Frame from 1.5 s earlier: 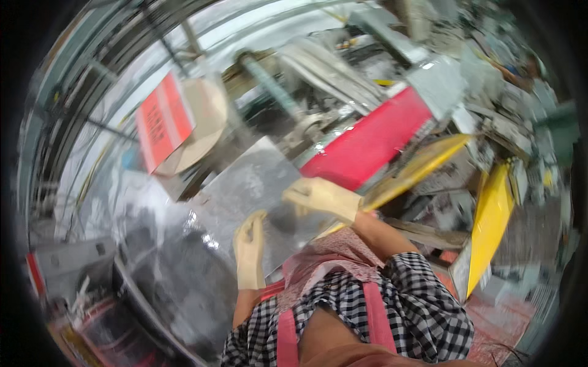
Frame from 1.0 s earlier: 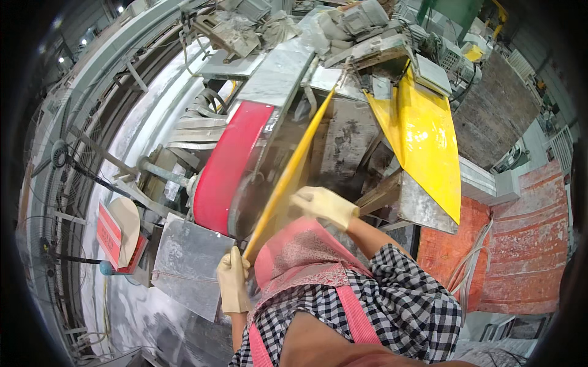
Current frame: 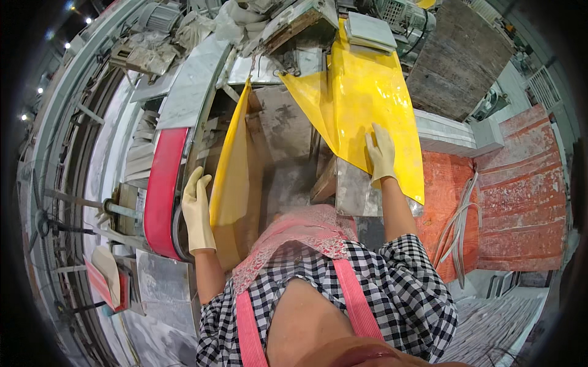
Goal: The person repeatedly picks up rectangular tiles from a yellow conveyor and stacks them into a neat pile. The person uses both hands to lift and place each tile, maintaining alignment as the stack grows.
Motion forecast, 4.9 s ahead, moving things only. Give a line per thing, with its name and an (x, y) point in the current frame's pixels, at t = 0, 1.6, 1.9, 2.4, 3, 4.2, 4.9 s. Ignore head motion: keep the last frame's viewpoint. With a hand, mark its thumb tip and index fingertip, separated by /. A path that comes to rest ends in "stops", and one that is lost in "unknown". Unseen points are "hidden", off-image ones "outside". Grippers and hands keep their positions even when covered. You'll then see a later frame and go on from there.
left hand: (201, 181)/(200, 171) (204, 137)/(191, 129) (203, 136)/(190, 129) (201, 136)/(189, 129) stops
right hand: (368, 136)/(373, 128) (382, 143)/(389, 132) stops

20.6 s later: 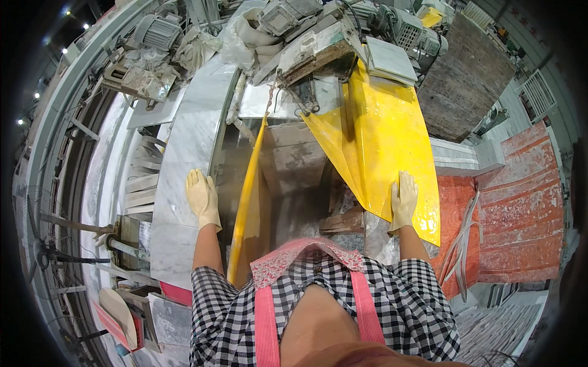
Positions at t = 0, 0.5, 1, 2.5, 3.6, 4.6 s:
grey marble tile: (173, 253) (173, 253) (173, 253) (173, 253) (177, 272) (176, 279)
left hand: (207, 178)/(197, 170) (208, 178)/(197, 170) (208, 177)/(198, 169) (199, 197)/(188, 191) (159, 284)/(163, 287) (162, 283)/(159, 287)

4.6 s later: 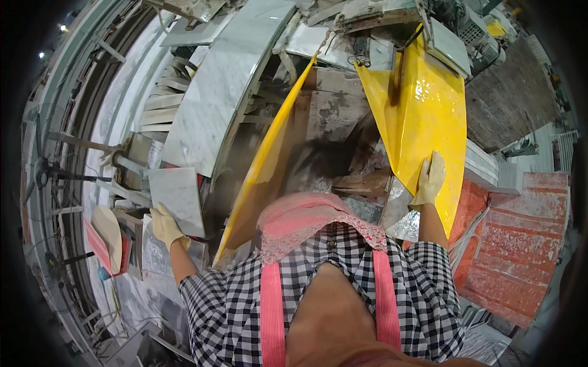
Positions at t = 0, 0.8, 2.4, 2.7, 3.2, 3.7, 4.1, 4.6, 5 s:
grey marble tile: (176, 200) (179, 221) (407, 171) (407, 176) (402, 174) (391, 169) (419, 182) hidden hidden
grey marble tile: (193, 145) (193, 145) (193, 145) (198, 168) (190, 161) (218, 120) (395, 163) (399, 168) (410, 174)
grey marble tile: (215, 94) (215, 94) (215, 94) (215, 94) (215, 94) (215, 94) (215, 94) (215, 94) (211, 115)
left hand: (159, 206)/(155, 209) (160, 245)/(158, 236) (240, 116)/(233, 114) (181, 159)/(164, 156) (164, 160)/(160, 161) (174, 124)/(184, 127) (376, 142)/(374, 154) (369, 116)/(351, 117) (192, 116)/(181, 111)
right hand: (425, 163)/(433, 154) (421, 167)/(429, 158) (419, 187)/(431, 175) (421, 191)/(432, 179) (418, 190)/(430, 179) (414, 184)/(424, 176) (430, 184)/(437, 178) (418, 189)/(434, 181) (425, 195)/(440, 187)

